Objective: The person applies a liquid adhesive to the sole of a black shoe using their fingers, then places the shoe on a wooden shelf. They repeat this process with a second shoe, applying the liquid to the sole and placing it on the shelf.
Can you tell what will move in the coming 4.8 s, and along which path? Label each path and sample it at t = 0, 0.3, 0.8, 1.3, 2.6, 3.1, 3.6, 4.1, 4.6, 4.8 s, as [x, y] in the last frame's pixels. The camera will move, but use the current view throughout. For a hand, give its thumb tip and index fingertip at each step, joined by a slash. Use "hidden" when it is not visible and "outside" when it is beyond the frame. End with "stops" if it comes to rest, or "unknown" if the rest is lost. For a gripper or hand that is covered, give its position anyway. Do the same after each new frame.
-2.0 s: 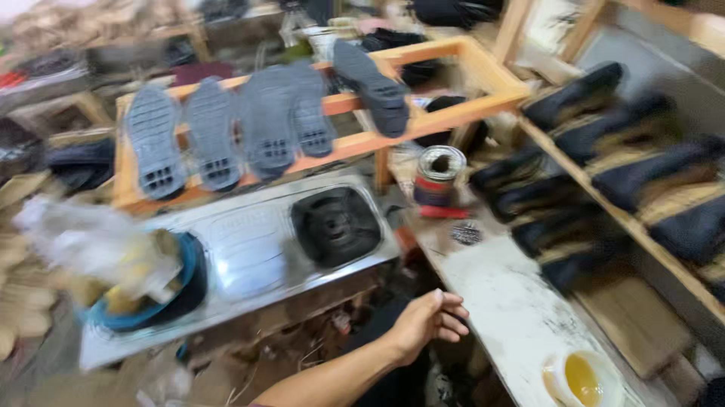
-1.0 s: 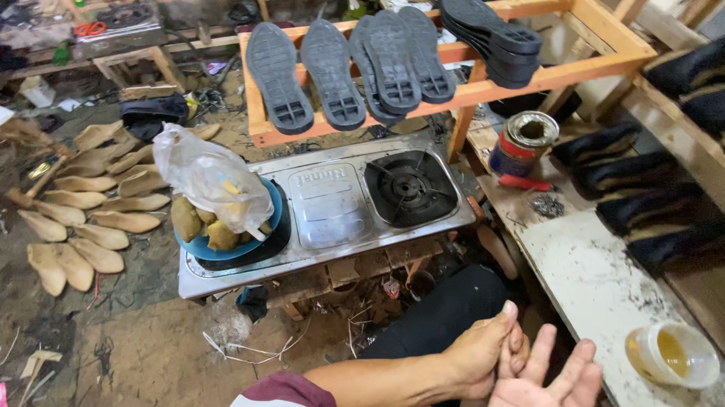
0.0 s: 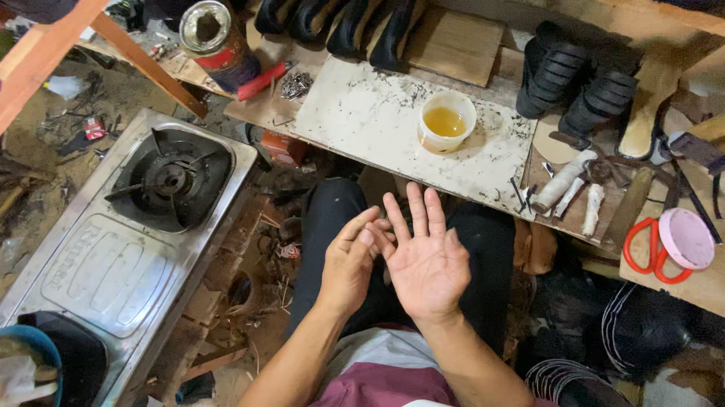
black shoe on a wooden last: hidden hidden hidden hidden hidden hidden outside [375, 107] [406, 112] [399, 124]
left hand: [368, 231]/[378, 213] [348, 197]/[362, 220] [330, 172]/[349, 153] [433, 232]/[449, 174] unknown
right hand: [455, 237]/[429, 188] [417, 217]/[394, 173] [431, 203]/[402, 167] [502, 144]/[503, 124] [538, 65]/[545, 52] [543, 60]/[556, 45] [512, 76]/[532, 57] [505, 85]/[518, 66] [529, 66]/[528, 63] [513, 72]/[512, 76]

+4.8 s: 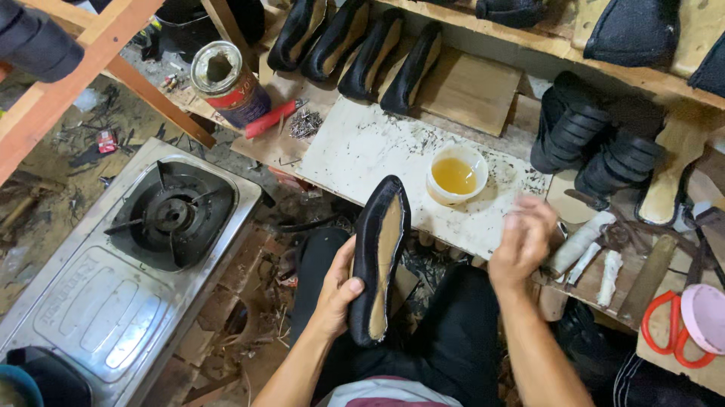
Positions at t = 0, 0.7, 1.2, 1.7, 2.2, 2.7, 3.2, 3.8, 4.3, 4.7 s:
black shoe on a wooden last: [379, 260] [392, 283] [388, 268] [361, 230] [350, 234] [360, 237] [344, 238] [346, 259] [330, 267] [328, 280]
left hand: [359, 281]/[364, 233] [384, 304]/[375, 257] [367, 296]/[366, 242] [351, 265]/[333, 215] [355, 268]/[327, 225] [355, 259]/[338, 223] [323, 247]/[331, 222] [310, 266]/[344, 240] [297, 273]/[326, 239] [288, 261]/[330, 243]
right hand: [505, 218]/[505, 217] [396, 265]/[407, 242] [400, 260]/[404, 217] [373, 287]/[382, 263] [343, 316]/[374, 250] [359, 320]/[378, 254] [515, 268]/[444, 233] [452, 261]/[431, 236] [427, 211]/[446, 179] [414, 204]/[439, 169]

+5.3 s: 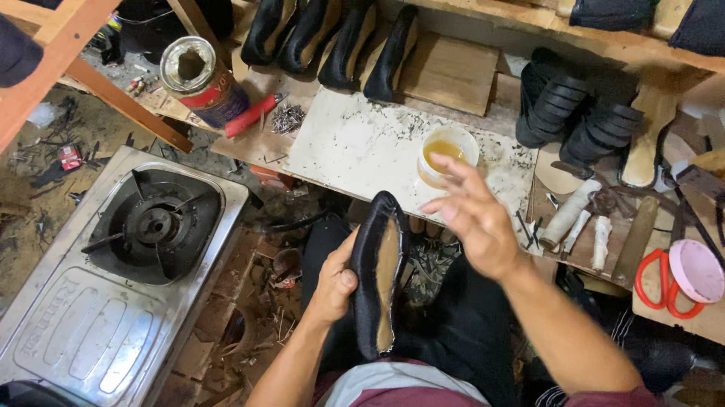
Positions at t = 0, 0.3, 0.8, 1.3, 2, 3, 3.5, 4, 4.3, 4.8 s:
black shoe on a wooden last: [381, 275] [391, 283] [387, 283] [375, 276] [374, 277] [384, 277] [351, 268] [370, 278] [389, 279] [392, 283]
left hand: [350, 278]/[370, 221] [366, 289]/[385, 230] [368, 287]/[383, 230] [352, 275]/[366, 225] [349, 282]/[364, 224] [364, 275]/[383, 220] [316, 252]/[348, 231] [344, 277]/[356, 230] [367, 286]/[380, 236] [373, 287]/[385, 236]
right hand: [447, 209]/[429, 215] [425, 242]/[407, 220] [416, 249]/[402, 228] [409, 238]/[397, 223] [441, 178]/[453, 184] [408, 251]/[390, 235] [424, 185]/[431, 163] [439, 173]/[444, 181] [419, 242]/[405, 221] [421, 253]/[404, 235]

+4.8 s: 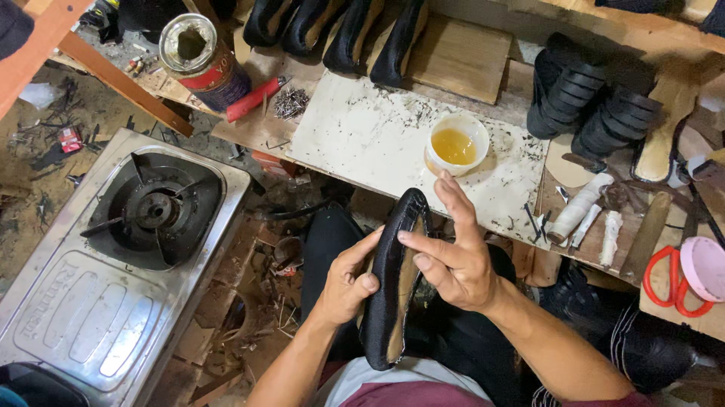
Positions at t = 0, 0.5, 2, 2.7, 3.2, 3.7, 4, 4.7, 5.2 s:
black shoe on a wooden last: [393, 279] [389, 276] [392, 273] [394, 268] [378, 254] [372, 258] [382, 239] [399, 234] [393, 229]
left hand: [373, 283]/[387, 230] [373, 271]/[385, 224] [366, 291]/[381, 242] [370, 263]/[387, 231] [349, 247]/[372, 222] [338, 257]/[361, 223] [351, 241]/[368, 208] [375, 235]/[385, 203] [367, 226]/[379, 198]
right hand: [424, 249]/[408, 230] [411, 248]/[397, 231] [446, 223]/[418, 205] [409, 256]/[394, 245] [406, 258]/[393, 243] [434, 170]/[454, 155] [451, 210]/[440, 211] [407, 292]/[390, 276] [397, 304]/[381, 289]

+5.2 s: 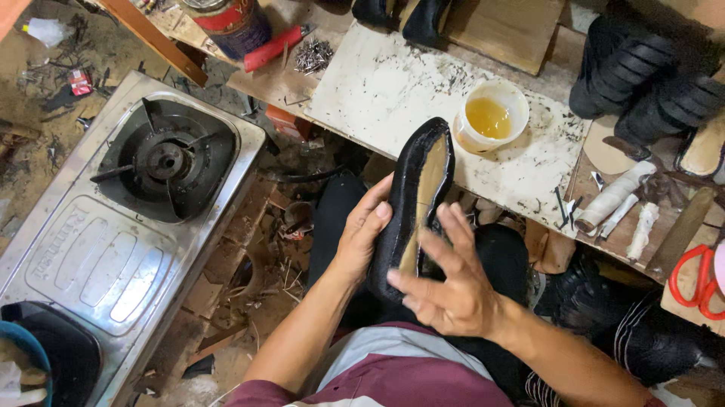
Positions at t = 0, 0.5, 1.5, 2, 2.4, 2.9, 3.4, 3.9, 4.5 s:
black shoe on a wooden last: [412, 210] [401, 209] [425, 208] [426, 219] [427, 219] [420, 209] [424, 211] [390, 182] [373, 243]
left hand: [386, 205]/[399, 175] [371, 203]/[387, 176] [400, 194]/[417, 172] [405, 197]/[431, 183] [405, 197]/[431, 184] [396, 196]/[412, 173] [402, 206]/[411, 174] [366, 209]/[367, 163] [346, 217]/[393, 200]
right hand: [411, 291]/[395, 274] [466, 150]/[488, 129] [427, 288]/[410, 267] [416, 305]/[400, 282] [420, 310]/[404, 289] [431, 307]/[417, 285] [427, 292]/[413, 269] [421, 289]/[453, 218] [469, 157]/[491, 127]

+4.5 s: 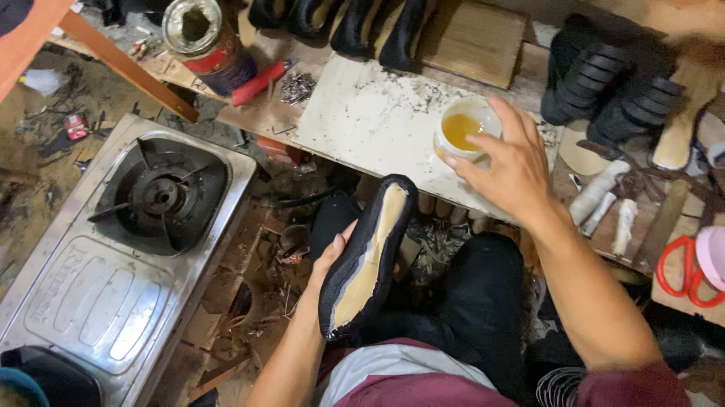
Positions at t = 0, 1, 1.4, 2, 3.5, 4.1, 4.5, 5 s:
black shoe on a wooden last: [366, 258] [395, 258] [394, 259] [394, 263] [390, 255] [404, 264] stops
left hand: [337, 234]/[382, 214] [379, 248]/[401, 212] [380, 248]/[399, 212] [374, 247]/[400, 216] [373, 238]/[390, 204] [388, 248]/[403, 211] stops
right hand: [451, 168]/[469, 138] [448, 219]/[436, 191] [442, 214]/[435, 192] [449, 212]/[442, 190] [457, 204]/[446, 194] [441, 238]/[426, 219] [435, 247]/[421, 232] [434, 238]/[423, 222]

